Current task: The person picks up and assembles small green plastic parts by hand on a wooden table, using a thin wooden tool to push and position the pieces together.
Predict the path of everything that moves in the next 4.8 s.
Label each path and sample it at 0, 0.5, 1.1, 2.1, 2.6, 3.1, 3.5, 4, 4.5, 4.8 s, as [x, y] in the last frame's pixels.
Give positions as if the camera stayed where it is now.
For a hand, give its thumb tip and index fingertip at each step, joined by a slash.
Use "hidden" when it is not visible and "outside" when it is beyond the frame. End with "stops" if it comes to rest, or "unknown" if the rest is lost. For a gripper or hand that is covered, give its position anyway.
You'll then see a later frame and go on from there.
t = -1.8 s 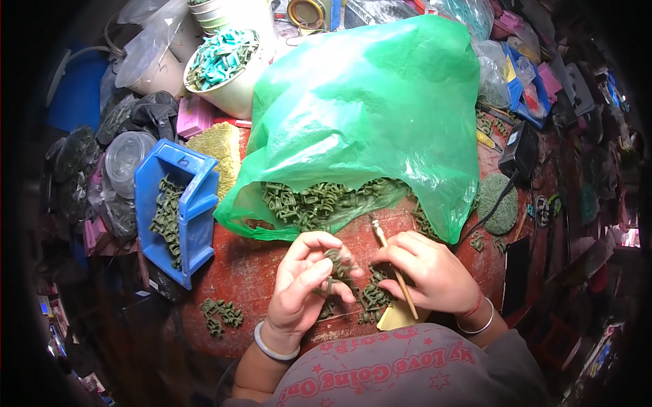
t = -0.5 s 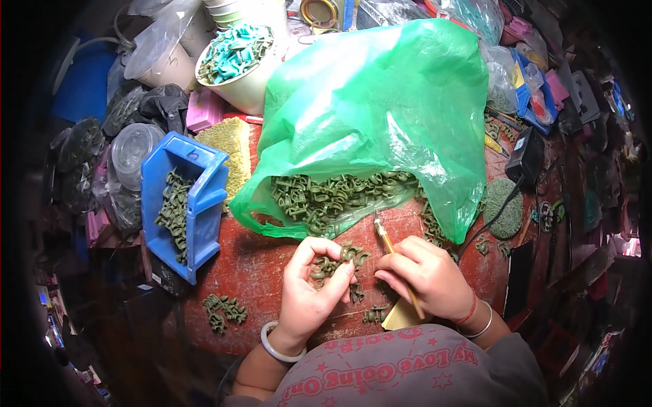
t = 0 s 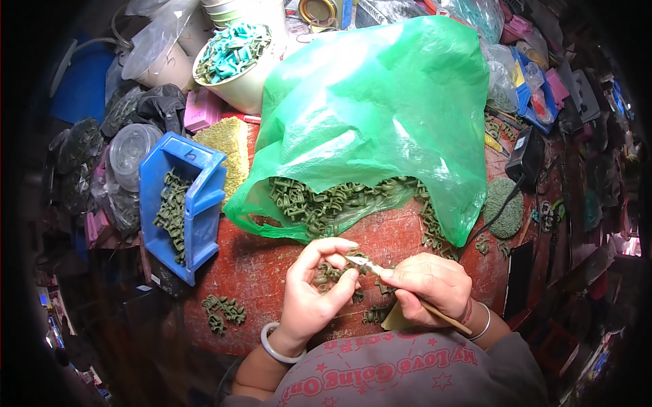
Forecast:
craft knife with thin wooden handle: [410, 295] [412, 297] [407, 267] [413, 272] [419, 298] [414, 304] [415, 305] [415, 305] [398, 272] [400, 262]
handful of green plastic parts: [326, 276] [326, 277] [327, 264] [335, 276] [329, 277] [327, 281] [327, 281] [329, 280] [327, 270] [355, 280]
small green plastic part: hidden hidden [388, 280] [371, 258] [360, 264] [361, 264] [361, 264] [362, 263] hidden hidden
small green plastic part: hidden hidden hidden hidden hidden hidden hidden hidden [383, 281] [382, 267]
left hand: [353, 270]/[349, 244] [353, 272]/[349, 246] [334, 273]/[337, 243] [365, 277]/[360, 263] [358, 273]/[351, 267] [356, 273]/[354, 265] [357, 274]/[354, 263] [355, 273]/[352, 264] [352, 277]/[345, 264] [372, 279]/[366, 269]
right hand: [396, 286]/[388, 272] [394, 285]/[387, 271] [395, 288]/[397, 265] [391, 297]/[388, 277] [395, 285]/[385, 273] [387, 290]/[381, 274] [389, 292]/[382, 274] [389, 291]/[383, 273] [393, 292]/[386, 268] [392, 276]/[385, 256]

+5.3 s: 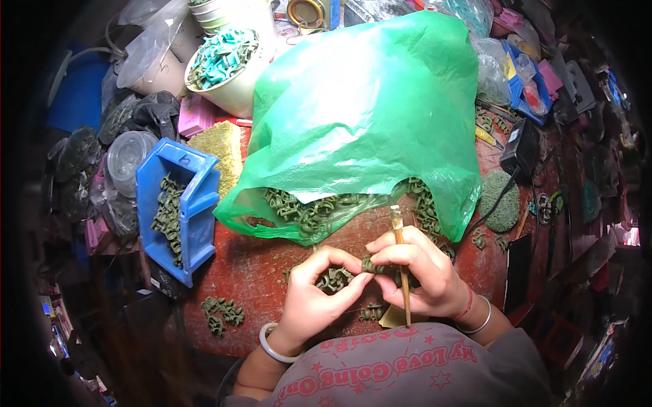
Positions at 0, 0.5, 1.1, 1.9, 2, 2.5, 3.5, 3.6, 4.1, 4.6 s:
craft knife with thin wooden handle: [402, 263] [416, 290] [454, 266] [372, 272] [379, 268] [391, 262] [424, 236] [440, 214] [406, 256] [422, 295]
handful of green plastic parts: [333, 279] [321, 276] [274, 283] hidden hidden hidden hidden hidden hidden hidden
small green plastic part: [372, 266] [355, 261] [314, 260] hidden hidden hidden hidden hidden hidden hidden
handful of green plastic parts: hidden hidden hidden hidden hidden [333, 255] [329, 273] [329, 273] [323, 269] [330, 277]
left hand: [364, 275]/[354, 264] [355, 274]/[348, 249] [296, 269]/[278, 244] [321, 259]/[321, 241] [328, 269]/[325, 245] [334, 269]/[322, 248] [358, 281]/[357, 247] [357, 284]/[357, 248] [352, 275]/[350, 244] [356, 280]/[356, 253]
right hand: [382, 279]/[379, 255] [390, 279]/[380, 269] [425, 265]/[411, 257] [365, 284]/[354, 266] [373, 276]/[361, 261] [370, 278]/[371, 254] [412, 226]/[419, 196] [425, 209]/[441, 181] [385, 260]/[386, 232] [391, 294]/[385, 275]

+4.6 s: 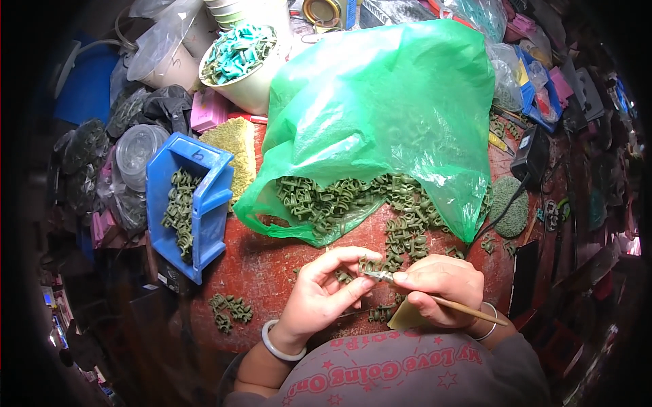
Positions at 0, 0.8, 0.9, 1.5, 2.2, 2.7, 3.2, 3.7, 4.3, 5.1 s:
craft knife with thin wooden handle: [435, 298] [440, 302] [440, 301] [442, 302] [457, 275] [457, 267] [465, 263] [412, 274] [434, 278] [452, 253]
handful of green plastic parts: [343, 277] [348, 282] [347, 282] [347, 282] [339, 292] [340, 292] [330, 286] [321, 270] [332, 282] [336, 276]
small green plastic part: [372, 268] [377, 273] [377, 273] [377, 276] [390, 292] [391, 285] hidden hidden hidden hidden
left hand: [369, 281]/[370, 254] [375, 285]/[382, 259] [374, 285]/[381, 260] [374, 288]/[382, 264] [374, 294]/[381, 284] [372, 290]/[378, 280] [368, 285]/[373, 278] [351, 258]/[351, 253] [371, 280]/[368, 251] [352, 275]/[358, 249]
right hand: [404, 296]/[400, 277] [397, 300]/[395, 281] [397, 301]/[395, 281] [400, 302]/[398, 283] [422, 279]/[410, 282] [425, 269]/[411, 274] [430, 269]/[414, 273] [409, 273]/[400, 263] [407, 298]/[402, 271] [426, 242]/[422, 228]

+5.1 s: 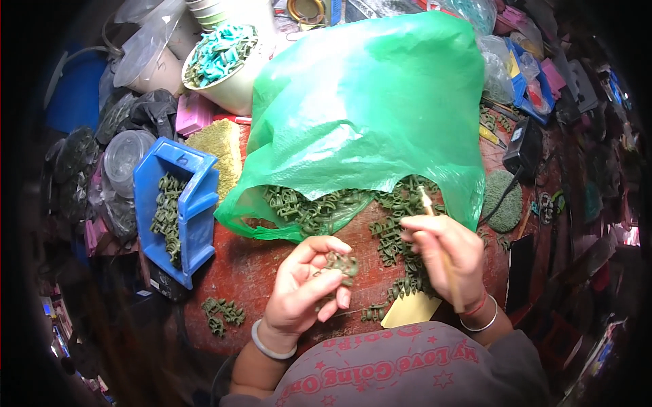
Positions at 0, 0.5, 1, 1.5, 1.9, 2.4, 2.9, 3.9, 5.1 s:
craft knife with thin wooden handle: [442, 250] [406, 254] [403, 268] [417, 288] [423, 232] [418, 259] [421, 257] [421, 227] [422, 285]
handful of green plastic parts: [324, 277] [323, 268] [332, 277] [327, 277] [346, 279] [329, 268] [339, 276] [322, 285] [328, 278]
small green plastic part: hidden [377, 237] [364, 266] [356, 267] hidden hidden hidden hidden hidden
left hand: [339, 275]/[345, 249] [350, 266]/[341, 266] [364, 277]/[361, 254] [360, 278]/[358, 257] [358, 287]/[363, 265] [360, 274]/[355, 257] [368, 290]/[367, 260] [331, 285]/[339, 273] [361, 282]/[359, 261]
right hand: [415, 239]/[410, 225] [396, 252]/[387, 234] [384, 278]/[379, 261] [389, 282]/[379, 274] [407, 223]/[410, 198] [391, 263]/[389, 246] [401, 257]/[386, 251] [410, 223]/[416, 196] [399, 289]/[390, 259]

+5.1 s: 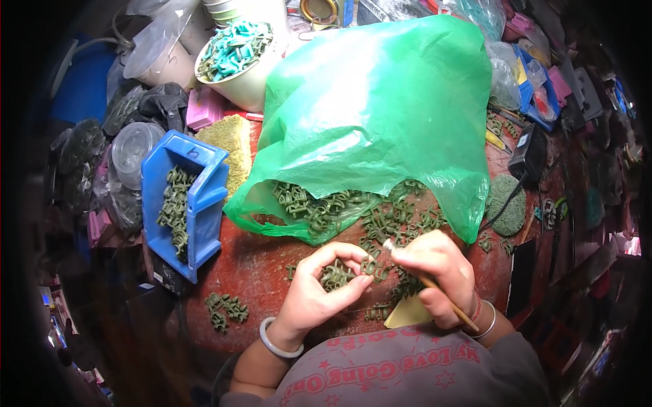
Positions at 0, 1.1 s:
right hand: [406, 288]/[399, 258] [411, 287]/[399, 277]

